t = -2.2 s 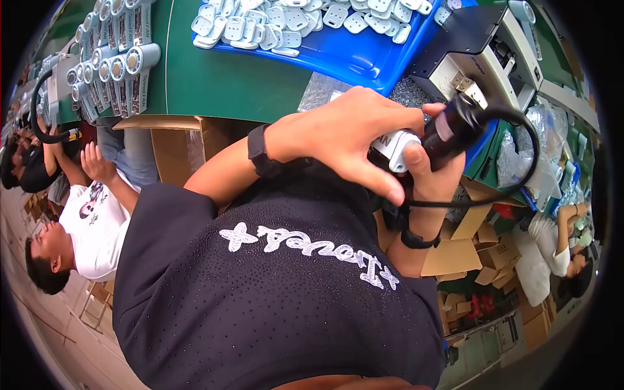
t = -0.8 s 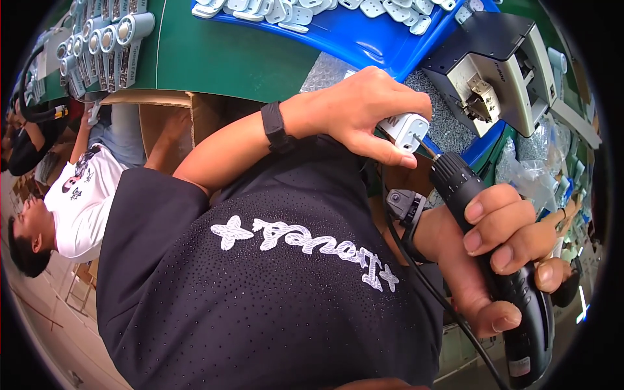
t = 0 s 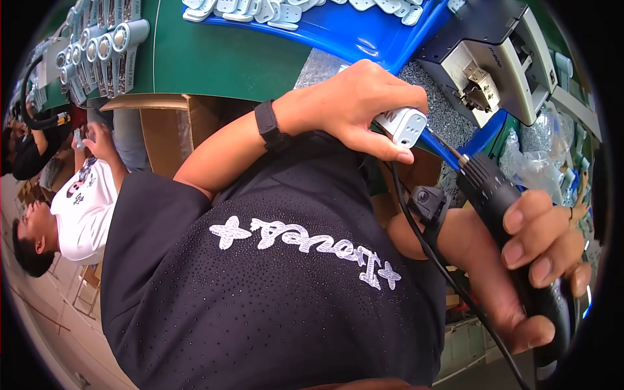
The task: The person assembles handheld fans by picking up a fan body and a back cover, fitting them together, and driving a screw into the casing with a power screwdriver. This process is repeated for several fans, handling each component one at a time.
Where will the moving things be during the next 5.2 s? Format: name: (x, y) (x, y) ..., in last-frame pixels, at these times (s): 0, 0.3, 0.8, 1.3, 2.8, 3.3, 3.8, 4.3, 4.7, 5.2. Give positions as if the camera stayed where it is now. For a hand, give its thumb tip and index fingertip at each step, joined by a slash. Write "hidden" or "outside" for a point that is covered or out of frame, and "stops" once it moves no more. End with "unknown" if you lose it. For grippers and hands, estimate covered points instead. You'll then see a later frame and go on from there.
black power screwdriver: (517, 244) (513, 223) (542, 191) outside (524, 207) (534, 173) (558, 152) (559, 126) (526, 191) (556, 204)
light blue handheld fan body: (392, 120) (392, 122) outside hidden hidden hidden hidden hidden hidden hidden
light blue handheld fan body: (125, 53) (125, 53) (125, 53) (125, 53) (359, 98) (370, 107) (362, 106) (362, 100) (362, 107) (358, 105)
small light blue back cover: hidden hidden hidden hidden (382, 104) (394, 112) (387, 112) (386, 107) (387, 113) (382, 111)
left hand: (403, 161)/(412, 120) (408, 159)/(418, 118) outside unknown
right hand: (522, 357)/(572, 286) (523, 331)/(570, 253) (570, 196)/(574, 140) outside (517, 190)/(533, 160) (549, 159)/(560, 151) (565, 134)/(570, 123) (570, 99)/(571, 97) (535, 163)/(547, 170) (578, 196)/(579, 171)

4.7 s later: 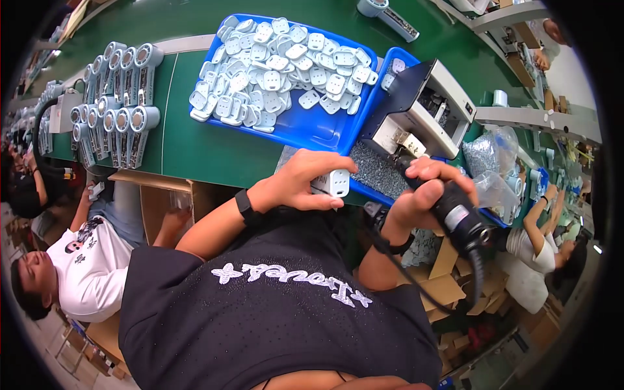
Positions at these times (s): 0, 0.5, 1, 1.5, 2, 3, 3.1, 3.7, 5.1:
black power screwdriver: (444, 198) (472, 194) (459, 174) (418, 209) (424, 245) (429, 197) (426, 197) (440, 172) (349, 141)
light blue handheld fan body: (322, 181) (318, 180) (323, 176) (328, 179) (331, 181) (334, 182) (334, 182) (306, 38) hidden
light blue handheld fan body: hidden hidden hidden hidden hidden (158, 148) (158, 148) (158, 148) (211, 152)
left hand: (340, 205)/(354, 169) (334, 207)/(348, 166) (339, 203)/(351, 166) (343, 203)/(353, 166) (345, 206)/(354, 171) (348, 202)/(354, 168) (348, 201)/(354, 167) (292, 45)/(306, 21) (214, 159)/(214, 127)
right hand: (441, 176)/(460, 176) (484, 176)/(489, 160) (469, 161)/(463, 145) (476, 292)/(469, 181) (461, 311)/(463, 231) (483, 265)/(463, 171) (482, 265)/(461, 172) (463, 166)/(452, 121) (297, 152)/(320, 101)

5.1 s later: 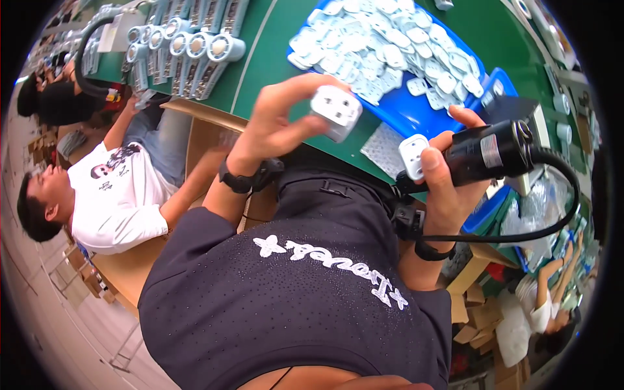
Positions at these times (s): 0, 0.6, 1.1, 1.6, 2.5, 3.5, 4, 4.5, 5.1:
black power screwdriver: (473, 156) (477, 201) (533, 238) (505, 273) (529, 219) (504, 248) (515, 213) (459, 67) (474, 111)
light blue handheld fan body: (336, 112) (440, 190) (432, 185) (434, 184) (433, 186) (428, 185) (450, 57) hidden hidden
light blue handheld fan body: hidden hidden hidden hidden hidden hidden (225, 63) (225, 63) (241, 90)
small light blue back cover: (414, 156) (441, 192) (431, 190) (438, 189) (440, 192) (434, 197) hidden hidden hidden
left hand: (324, 118)/(333, 83) (434, 211)/(442, 177) (436, 194)/(438, 180) (437, 194)/(442, 178) (430, 209)/(444, 181) (431, 217)/(450, 178) (440, 57)/(462, 41) outside (251, 105)/(222, 86)
right hand: (424, 147)/(453, 105) (443, 192)/(470, 178) (544, 228)/(544, 210) (514, 355)/(545, 291) (545, 224)/(548, 200) (523, 321)/(543, 254) (527, 207)/(533, 180) (443, 77)/(474, 75) (448, 100)/(473, 78)

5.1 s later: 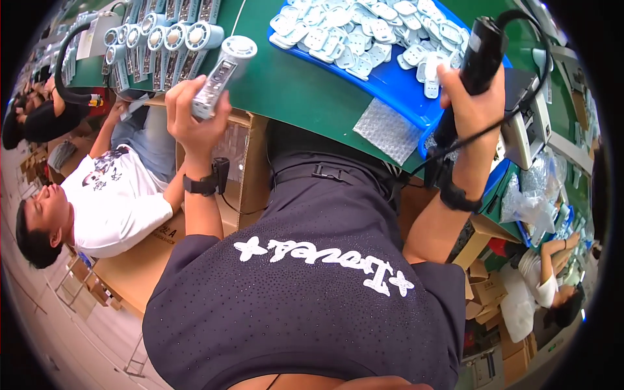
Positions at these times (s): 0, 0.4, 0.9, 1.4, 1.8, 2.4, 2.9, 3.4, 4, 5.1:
black power screwdriver: (470, 83) (473, 187) (455, 173) (534, 187) (504, 260) (499, 245) (494, 248) (525, 211) (512, 245) (526, 239)
light blue handheld fan body: (221, 76) (387, 150) (401, 164) (412, 163) (413, 164) (419, 168) (418, 168) (418, 167) (421, 167) (471, 142)
small light blue back cover: (436, 68) (421, 184) (413, 173) (427, 170) (427, 170) (434, 173) (431, 173) (432, 172) (435, 172) hidden
left hand: (234, 91)/(201, 74) (398, 192)/(402, 131) (411, 203)/(431, 158) (421, 204)/(439, 158) (422, 203)/(441, 159) (430, 206)/(446, 163) (424, 209)/(441, 163) (421, 210)/(440, 160) (422, 210)/(441, 161) (452, 159)/(481, 120)
right hand: (443, 72)/(467, 49) (427, 181)/(460, 134) (425, 169)/(453, 141) (552, 180)/(552, 172) (512, 344)/(549, 285) (503, 317)/(537, 261) (504, 312)/(533, 263) (546, 233)/(542, 203) (537, 282)/(546, 241) (543, 308)/(562, 267)

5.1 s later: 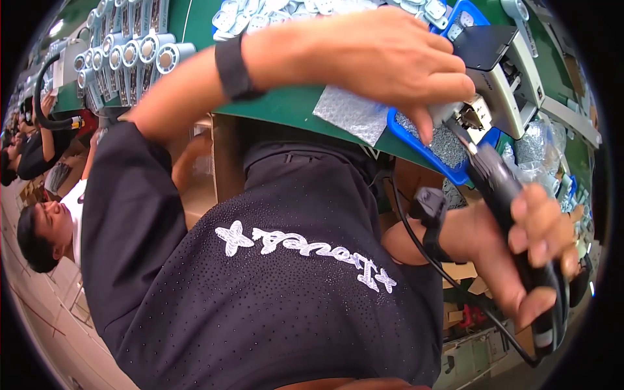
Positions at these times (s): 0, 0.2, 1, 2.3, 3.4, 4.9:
black power screwdriver: (519, 229) (498, 127) (383, 27) (532, 156) (521, 226) (399, 17)
light blue handheld fan body: (441, 109) hidden hidden hidden hidden (515, 4)
light blue handheld fan body: (168, 62) (168, 62) (163, 78) (377, 135) (385, 136) hidden
left hand: (419, 132)/(450, 82) outside (172, 88)/(146, 83) (395, 162)/(404, 127) (400, 168)/(411, 125) outside
right hand: (537, 321)/(566, 268) (469, 96)/(491, 84) (376, 54)/(399, 34) (537, 140)/(554, 138) (537, 231)/(558, 212) (382, 30)/(422, 26)

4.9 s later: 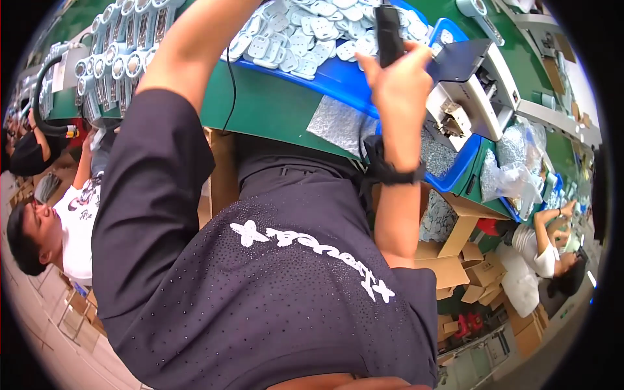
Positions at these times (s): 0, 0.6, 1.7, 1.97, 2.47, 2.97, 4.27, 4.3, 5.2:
black power screwdriver: (390, 41) (390, 59) (506, 170) (494, 183) (481, 214) (507, 153) (482, 226) (484, 226) (364, 34)
light blue handheld fan body: hidden (170, 86) (361, 145) (368, 146) (378, 150) (377, 150) (379, 156) (377, 158) hidden
small light blue back cover: hidden (362, 72) (379, 148) (385, 149) (394, 153) (394, 153) (394, 157) (393, 160) hidden
left hand: outside (179, 107)/(154, 99) (382, 175)/(391, 132) (384, 179)/(394, 135) (392, 179)/(404, 141) (391, 184)/(403, 138) (391, 190)/(403, 141) (390, 192)/(403, 144) (181, 42)/(155, 40)
right hand: (375, 53)/(410, 49) (366, 69)/(390, 46) (517, 162)/(526, 150) (519, 192)/(522, 162) (502, 283)/(528, 213) (534, 159)/(532, 139) (502, 289)/(526, 227) (506, 288)/(529, 227) (353, 46)/(381, 39)

